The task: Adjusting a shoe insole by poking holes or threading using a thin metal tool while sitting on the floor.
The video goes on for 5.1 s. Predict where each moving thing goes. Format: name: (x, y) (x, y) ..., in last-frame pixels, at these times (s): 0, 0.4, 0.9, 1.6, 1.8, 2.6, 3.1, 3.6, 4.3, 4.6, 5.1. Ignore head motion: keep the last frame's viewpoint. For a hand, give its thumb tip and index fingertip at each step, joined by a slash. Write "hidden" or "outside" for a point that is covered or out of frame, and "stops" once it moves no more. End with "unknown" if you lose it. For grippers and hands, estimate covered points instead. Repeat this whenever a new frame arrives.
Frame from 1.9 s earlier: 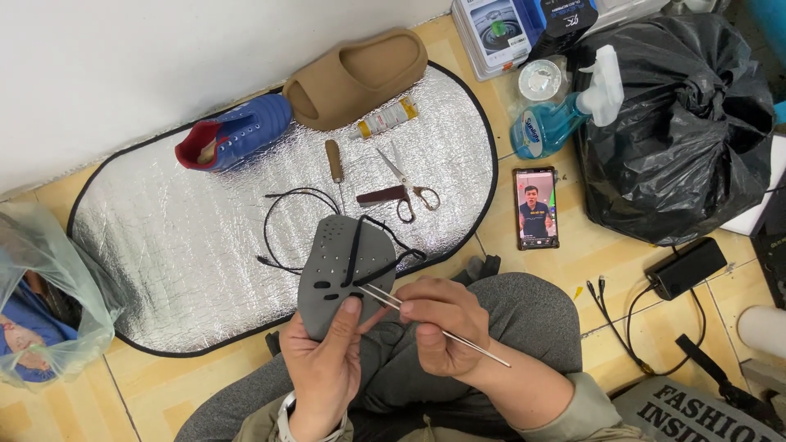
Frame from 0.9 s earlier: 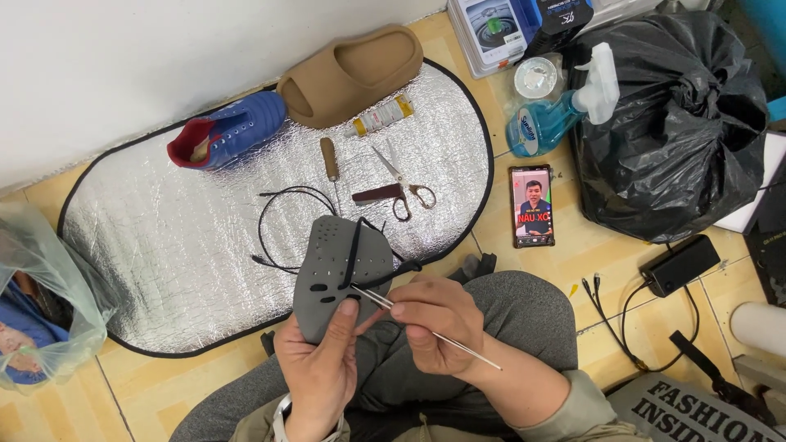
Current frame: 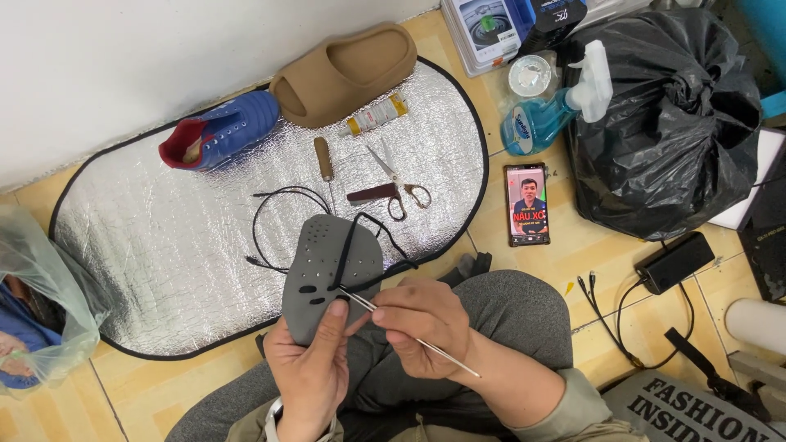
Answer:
long metal tweezers: (410, 331) (424, 328) (417, 332) (423, 324) (419, 326) (420, 326) (417, 326) (416, 321) (414, 319) (421, 319) (530, 234)
left hand: (335, 315)/(334, 301) (341, 315)/(344, 301) (338, 314)/(340, 301) (339, 307)/(342, 301) (339, 307)/(342, 305) (336, 309)/(341, 303) (338, 310)/(340, 314) (338, 305)/(344, 300) (336, 300)/(339, 287) (337, 301)/(336, 287) (325, 294)/(325, 276)
right hand: (385, 329)/(378, 317) (407, 330)/(395, 314) (395, 328)/(384, 315) (412, 319)/(401, 302) (406, 322)/(398, 305) (414, 327)/(406, 303) (403, 319)/(395, 301) (409, 317)/(396, 296) (390, 308)/(381, 301) (397, 312)/(390, 302) (558, 208)/(550, 205)

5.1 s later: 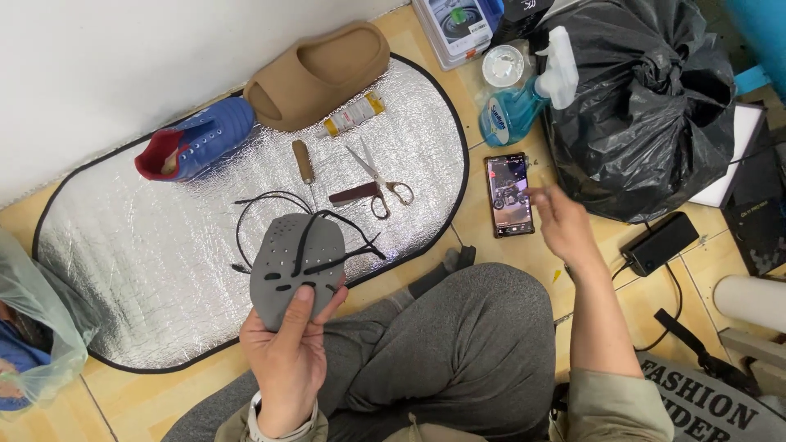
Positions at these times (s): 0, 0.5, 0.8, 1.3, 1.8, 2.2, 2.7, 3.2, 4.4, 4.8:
gray perforated insole with black lace: (296, 266) (295, 272) (296, 286) (285, 395) outside outside outside outside outside hidden
long metal tweezers: (508, 225) (564, 185) (571, 230) (556, 238) (541, 246) hidden hidden hidden (696, 210) (236, 138)
black slide sandal: hidden hidden hidden hidden hidden hidden hidden hidden (552, 189) (179, 167)
left hand: (301, 295)/(302, 277) (299, 301)/(297, 282) (301, 324)/(296, 297) (291, 428)/(286, 396) outside outside outside outside outside unknown
right hand: (539, 198)/(532, 196) (559, 195)/(558, 185) (564, 237)/(554, 240) (535, 232)/(532, 220) (536, 251)/(523, 249) (458, 285)/(448, 259) (407, 283)/(401, 268) (392, 283)/(394, 276) (644, 229)/(667, 221) (231, 179)/(252, 174)

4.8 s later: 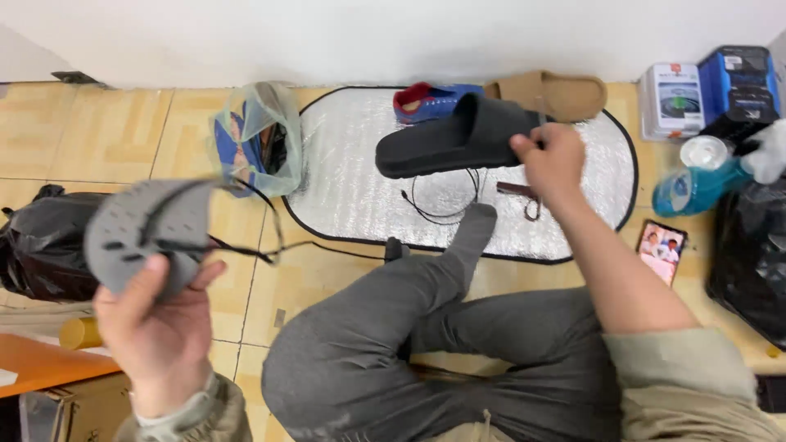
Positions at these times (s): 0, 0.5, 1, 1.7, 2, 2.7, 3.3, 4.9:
gray perforated insole with black lace: (150, 236) (236, 212) (296, 210) (317, 194) (343, 174) (348, 156) (359, 54) hidden
long metal tweezers: (542, 123) hidden hidden hidden hidden hidden hidden (377, 302)
black slide sandal: (461, 139) (376, 148) stops
dark sandal with treaded sole: (394, 250) (394, 250) (388, 261) (406, 280) (410, 271) (395, 273) (418, 207) (329, 134)
left hand: (153, 262)/(147, 222) (237, 238)/(230, 214) (297, 229)/(295, 197) (320, 212)/(313, 186) (345, 194)/(341, 170) (345, 175)/(341, 160) (364, 61)/(364, 34) (352, 83)/(384, 36)
right hand: (520, 144)/(531, 149) (384, 238)/(402, 243) (386, 275)/(385, 263) (394, 274)/(402, 270) (401, 257)/(413, 255) (386, 257)/(403, 260) (472, 167)/(471, 183) (395, 309)/(390, 319)

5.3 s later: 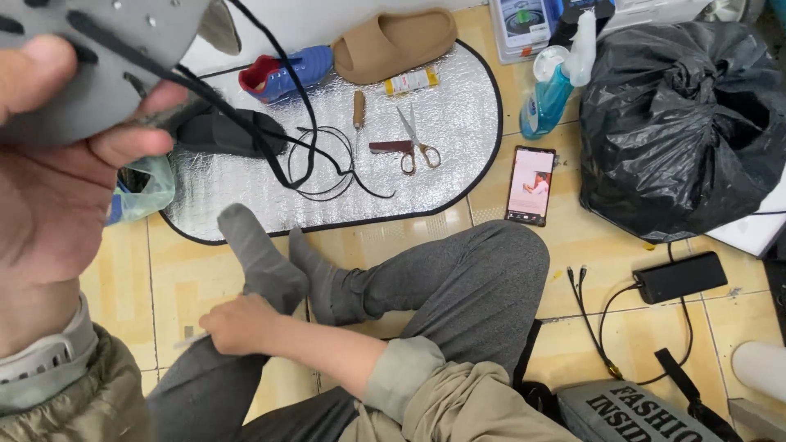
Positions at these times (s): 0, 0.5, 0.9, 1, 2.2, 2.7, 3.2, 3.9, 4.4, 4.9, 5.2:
gray perforated insole with black lace: (92, 61) (181, 118) (304, 148) (300, 153) (354, 196) (369, 197) (257, 170) outside outside (316, 278) (315, 250)
long metal tweezers: (194, 338) (384, 227) (389, 233) hidden hidden hidden (378, 266) (472, 301) (650, 405) (420, 343) (391, 253)
left hand: (44, 66)/(110, 29) (177, 159)/(172, 122) (292, 174)/(296, 165) (287, 184)/(291, 175) (326, 224)/(347, 204) (338, 225)/(363, 210) (205, 209)/(226, 171) outside outside (295, 287)/(317, 286) (301, 265)/(317, 259)
right hand: (224, 329)/(224, 328) (388, 242)/(378, 239) (393, 240)/(391, 240) (400, 243)/(399, 239) (392, 227)/(397, 226) (384, 219)/(389, 220) (398, 265)/(402, 262) (477, 321)/(471, 309) (619, 405)/(613, 384) (414, 341)/(405, 330) (385, 257)/(380, 261)

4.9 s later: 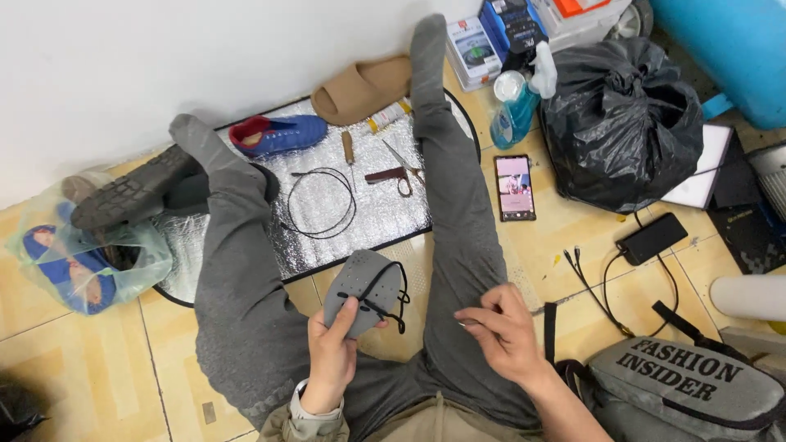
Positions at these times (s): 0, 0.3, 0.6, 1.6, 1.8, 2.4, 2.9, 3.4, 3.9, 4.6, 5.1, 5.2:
gray perforated insole with black lace: (365, 290) (347, 269) (333, 250) (346, 256) (346, 256) (355, 259) (356, 265) (358, 262) (364, 264) (368, 266) stops
long metal tweezers: (473, 323) (417, 258) (413, 258) (392, 262) (394, 263) (396, 265) (402, 267) (404, 269) (407, 269) (408, 271) (448, 246) (434, 245)
left hand: (350, 302)/(366, 297) (339, 284)/(350, 277) (320, 267)/(337, 258) (338, 278)/(350, 266) (339, 276)/(348, 264) (354, 279)/(360, 276) (349, 281)/(353, 269) (349, 281)/(354, 270) (353, 282)/(362, 271) (360, 286)/(363, 272) (355, 268)/(377, 270) (349, 268)/(373, 276)
right hand: (467, 323)/(457, 315) (413, 263)/(408, 267) (390, 270)/(390, 265) (374, 266)/(371, 263) (376, 266)/(371, 265) (371, 269)/(366, 260) (379, 269)/(376, 262) (382, 271)/(378, 263) (386, 269)/(381, 265) (385, 270)/(382, 264) (436, 243)/(421, 259) (421, 246)/(411, 253)

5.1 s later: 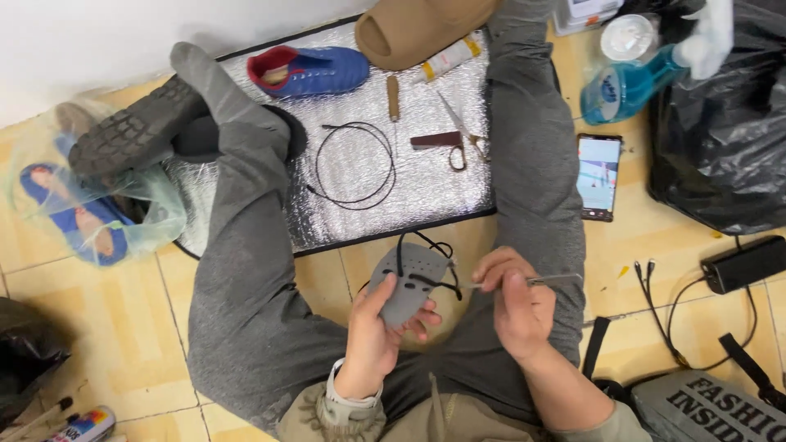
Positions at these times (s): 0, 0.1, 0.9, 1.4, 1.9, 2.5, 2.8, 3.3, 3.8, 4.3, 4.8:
gray perforated insole with black lace: (408, 277) (403, 278) (389, 283) (392, 276) (376, 272) (379, 273) (378, 265) (433, 247) (418, 250) (442, 297) (426, 271)
long metal tweezers: (526, 281) (504, 274) (452, 283) (460, 252) (504, 223) (423, 266) (421, 281) (464, 319) (482, 265) (488, 270) (485, 251)
left hand: (386, 279)/(414, 278) (378, 273)/(409, 286) (362, 268)/(400, 298) (369, 275)/(386, 277) (347, 270)/(364, 270) (370, 269)/(380, 269) (369, 283)/(372, 279) (396, 324)/(401, 304) (370, 323)/(360, 286) (401, 314)/(422, 270) (372, 270)/(384, 269)
right hand: (509, 276)/(482, 289) (485, 273)/(467, 276) (431, 275)/(422, 268) (432, 260)/(425, 268) (474, 234)/(462, 219) (400, 270)/(390, 243) (401, 279)/(389, 246) (439, 281)/(434, 279) (436, 274)/(449, 264) (448, 295)/(447, 284) (442, 264)/(445, 259)

